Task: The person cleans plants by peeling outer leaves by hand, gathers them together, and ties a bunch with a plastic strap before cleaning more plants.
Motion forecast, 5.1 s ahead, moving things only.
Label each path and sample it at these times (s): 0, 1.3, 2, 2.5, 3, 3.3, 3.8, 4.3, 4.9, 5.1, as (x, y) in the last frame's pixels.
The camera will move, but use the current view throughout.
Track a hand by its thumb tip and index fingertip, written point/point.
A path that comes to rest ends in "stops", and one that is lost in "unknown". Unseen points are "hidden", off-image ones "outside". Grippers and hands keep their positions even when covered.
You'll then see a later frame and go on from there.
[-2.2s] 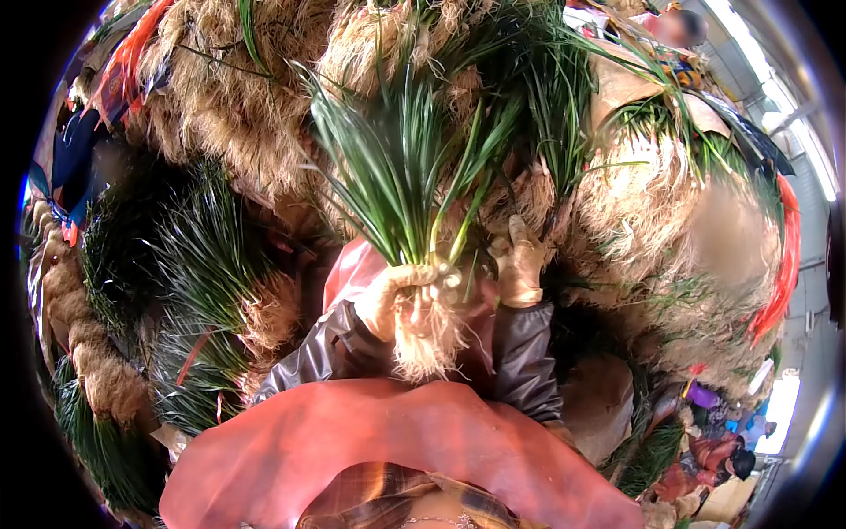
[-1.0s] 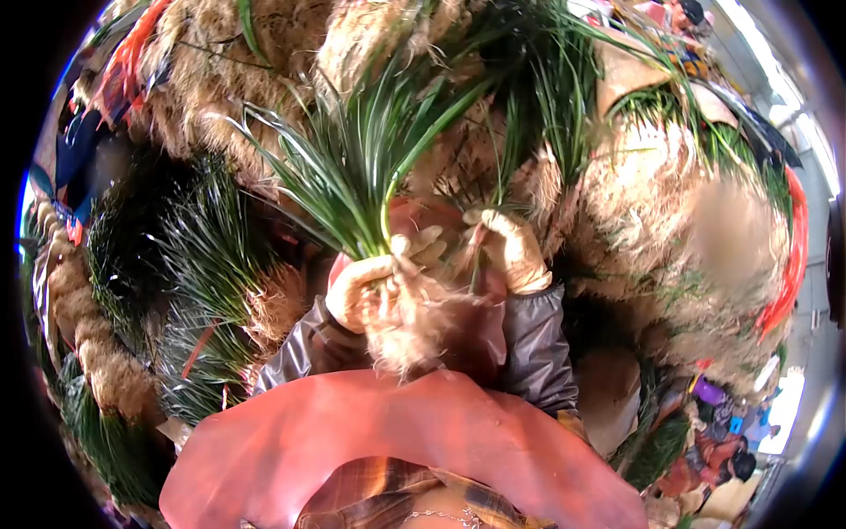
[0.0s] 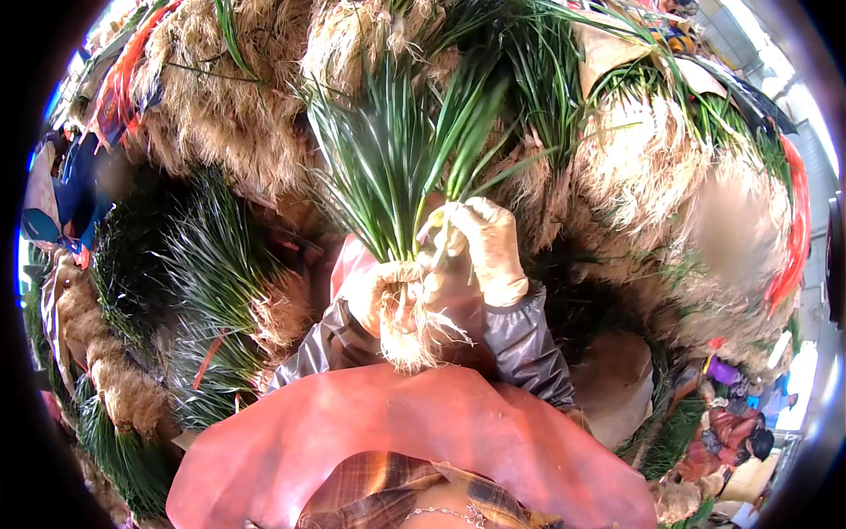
large bunch of green onions: (394, 222) (407, 209) (392, 216) (407, 218) (406, 218) (404, 219) (402, 222) (384, 218) (402, 212) (423, 215)
left hand: (417, 265)/(429, 258) (435, 241)/(451, 235) (423, 265)/(436, 254) (430, 262)/(445, 250) (435, 266)/(447, 259) (439, 274)/(450, 270) (440, 271)/(447, 259) (401, 270)/(427, 232) (410, 260)/(436, 248) (443, 264)/(466, 257)
right hand: (454, 206)/(447, 217) (473, 265)/(472, 267) (475, 234)/(486, 242) (492, 233)/(476, 238) (468, 216)/(473, 231) (485, 234)/(504, 242) (458, 246)/(458, 244) (549, 273)/(550, 267) (516, 223)/(505, 219) (522, 220)/(517, 222)

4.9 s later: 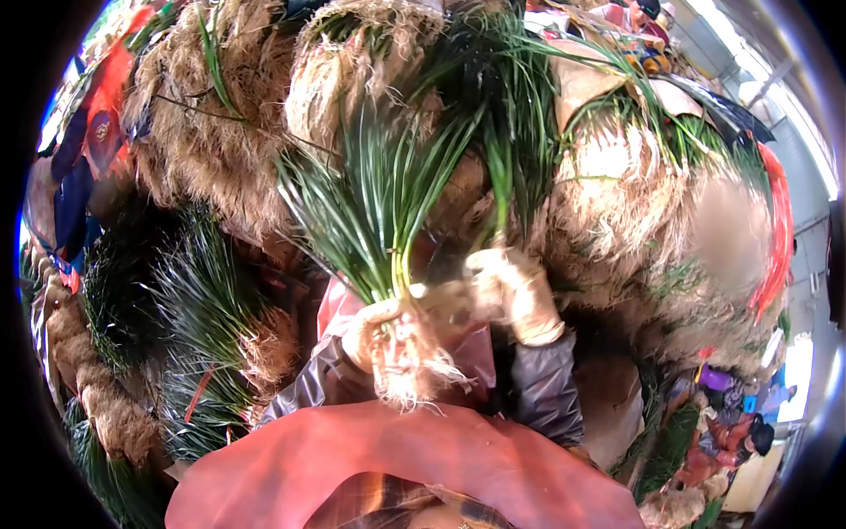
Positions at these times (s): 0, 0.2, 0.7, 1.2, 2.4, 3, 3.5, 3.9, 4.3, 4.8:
large bunch of green onions: (383, 258) (403, 260) (380, 265) (390, 272) (415, 281) (410, 270) (404, 276) (411, 272) (406, 271) (384, 269)
left hand: (392, 305)/(417, 292) (425, 307)/(446, 299) (400, 312)/(424, 299) (406, 320)/(436, 304) (407, 333)/(448, 323) (419, 320)/(442, 313) (402, 322)/(437, 292) (418, 321)/(441, 313) (415, 319)/(433, 310) (386, 326)/(411, 306)
right hand: (494, 266)/(483, 261) (500, 260)/(496, 262) (572, 241)/(560, 238) (528, 308)/(539, 290) (516, 263)/(506, 266) (457, 291)/(460, 293) (510, 256)/(535, 251) (465, 310)/(472, 308) (457, 266)/(445, 269) (525, 274)/(541, 259)

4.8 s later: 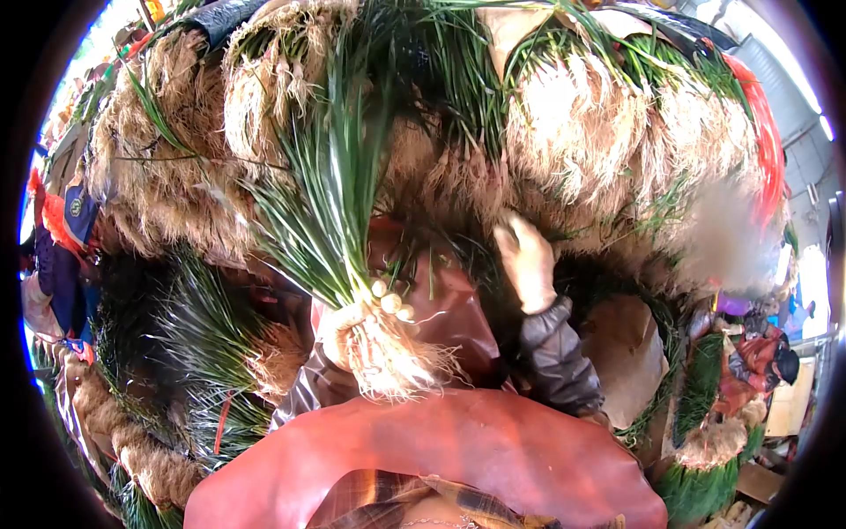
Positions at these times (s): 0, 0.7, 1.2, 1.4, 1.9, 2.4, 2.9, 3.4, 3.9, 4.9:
large bunch of green onions: (341, 258) (283, 241) (314, 268) (316, 262) (342, 251) (334, 256) (311, 255) (223, 253) (191, 319) (179, 449)
left hand: (356, 314)/(377, 288) (403, 407)/(441, 380) (337, 339)/(359, 303) (347, 324)/(368, 292) (383, 308)/(391, 287) (362, 311)/(374, 294) (333, 296)/(359, 284) (324, 303)/(352, 286) (305, 373)/(321, 342) (299, 464)/(290, 421)
right hand: (495, 230)/(510, 212) (460, 196)/(480, 170) (418, 136)/(429, 142) (479, 147)/(462, 152) (448, 213)/(442, 217) (393, 252)/(396, 255) (428, 210)/(428, 231) (458, 159)/(460, 160) (371, 388)/(338, 368) (192, 337)/(188, 302)

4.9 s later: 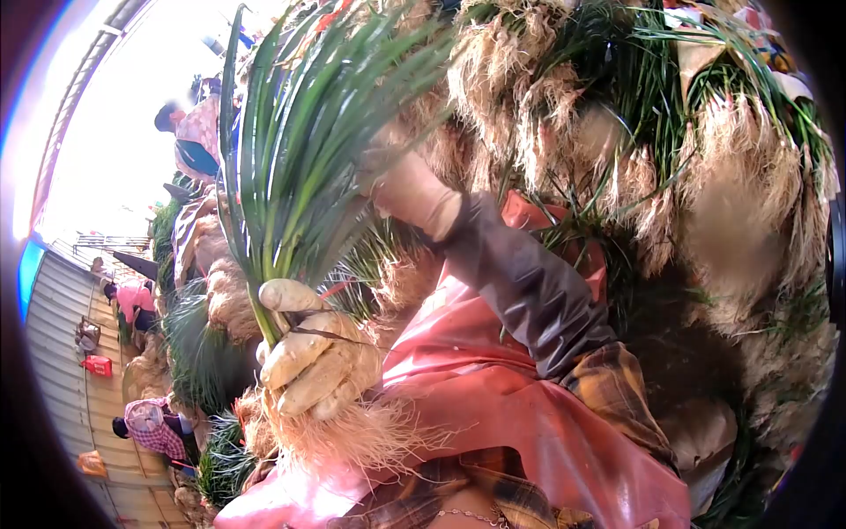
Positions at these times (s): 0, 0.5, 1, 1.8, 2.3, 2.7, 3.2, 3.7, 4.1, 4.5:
large bunch of green onions: (284, 245) (336, 246) (333, 247) (333, 229) (375, 241) (377, 242) (377, 242) hidden hidden hidden
left hand: (367, 306)/(388, 278) (350, 297)/(372, 270) (329, 289)/(351, 264) (340, 244)/(359, 233) (381, 247)/(386, 249) (375, 263)/(372, 269) (359, 280)/(364, 283) (399, 245)/(381, 221) (394, 249)/(379, 225) (382, 239)/(373, 226)
right hand: (358, 182)/(370, 161) (534, 165)/(520, 164) (360, 169)/(361, 172) (563, 188)/(551, 197) (563, 210)/(557, 216) (585, 226)/(583, 233) (641, 287)/(645, 285) (642, 312)/(648, 286) (765, 175)/(771, 155) unknown

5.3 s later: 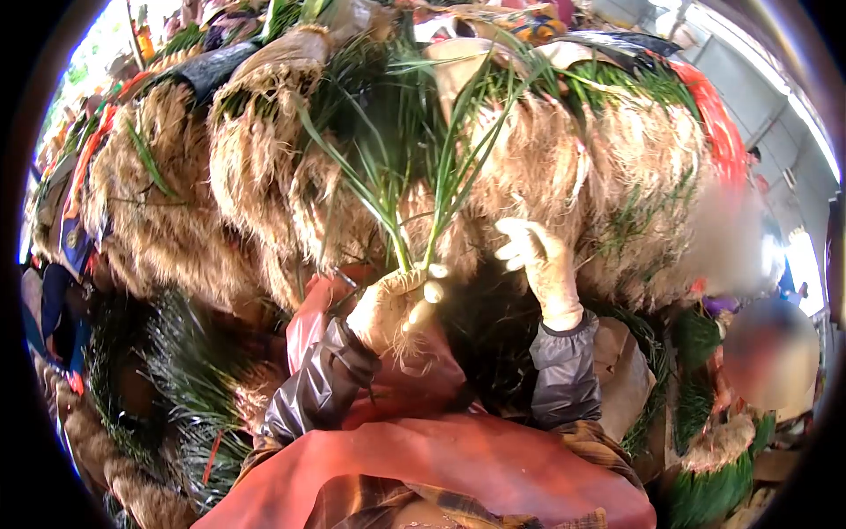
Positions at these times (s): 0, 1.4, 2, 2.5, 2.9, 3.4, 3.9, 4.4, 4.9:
small bunch of green onions: (415, 238) (363, 268) (375, 276) (248, 323) (147, 379) (217, 380) (206, 377) (206, 377) hidden
left hand: (418, 268)/(445, 273) (398, 308)/(424, 297) (413, 371)/(427, 371) (287, 395)/(294, 385) (163, 396)/(169, 385) (242, 396)/(248, 400) (235, 398)/(224, 390) (198, 428)/(199, 427) (338, 479)/(339, 476)
right hand: (502, 237)/(489, 228) (580, 173)/(579, 186) (394, 302)/(376, 279) (214, 308)/(210, 302) (262, 308)/(257, 319) (316, 289)/(310, 299) (311, 318)/(305, 310) (389, 318)/(384, 303) (463, 315)/(471, 318)

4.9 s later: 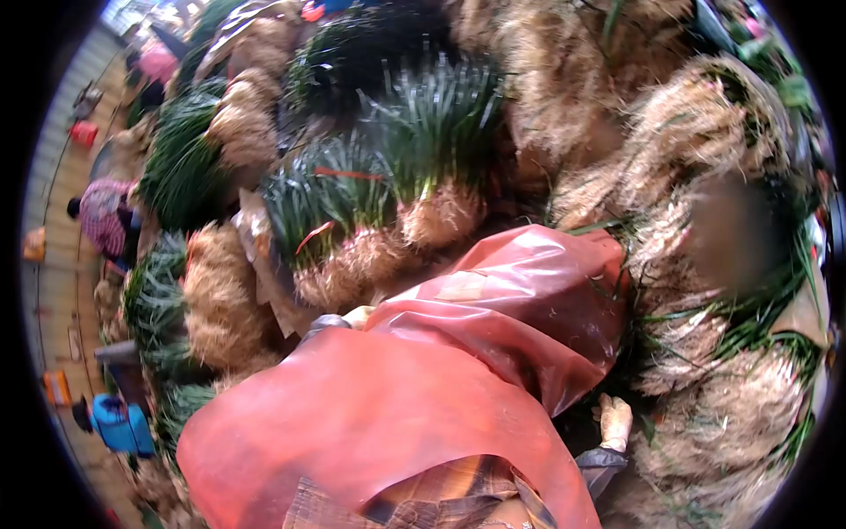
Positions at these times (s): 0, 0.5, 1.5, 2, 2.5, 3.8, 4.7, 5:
red plastic strap: hidden hidden (645, 421) (632, 447) (617, 462) (661, 373) (396, 149) (388, 151)
left hand: (388, 323)/(389, 320) (448, 280)/(442, 254) (598, 357)/(599, 354) (594, 439)/(617, 459) (588, 394)/(600, 393) (561, 298)/(567, 294) (353, 180)/(370, 182) (338, 187)/(340, 190)
right hand: (603, 397)/(599, 404) (560, 412)/(562, 409) (632, 420)/(627, 419) (548, 462)/(546, 466) outside (743, 462)/(750, 445) (442, 118)/(449, 108) (436, 136)/(441, 105)

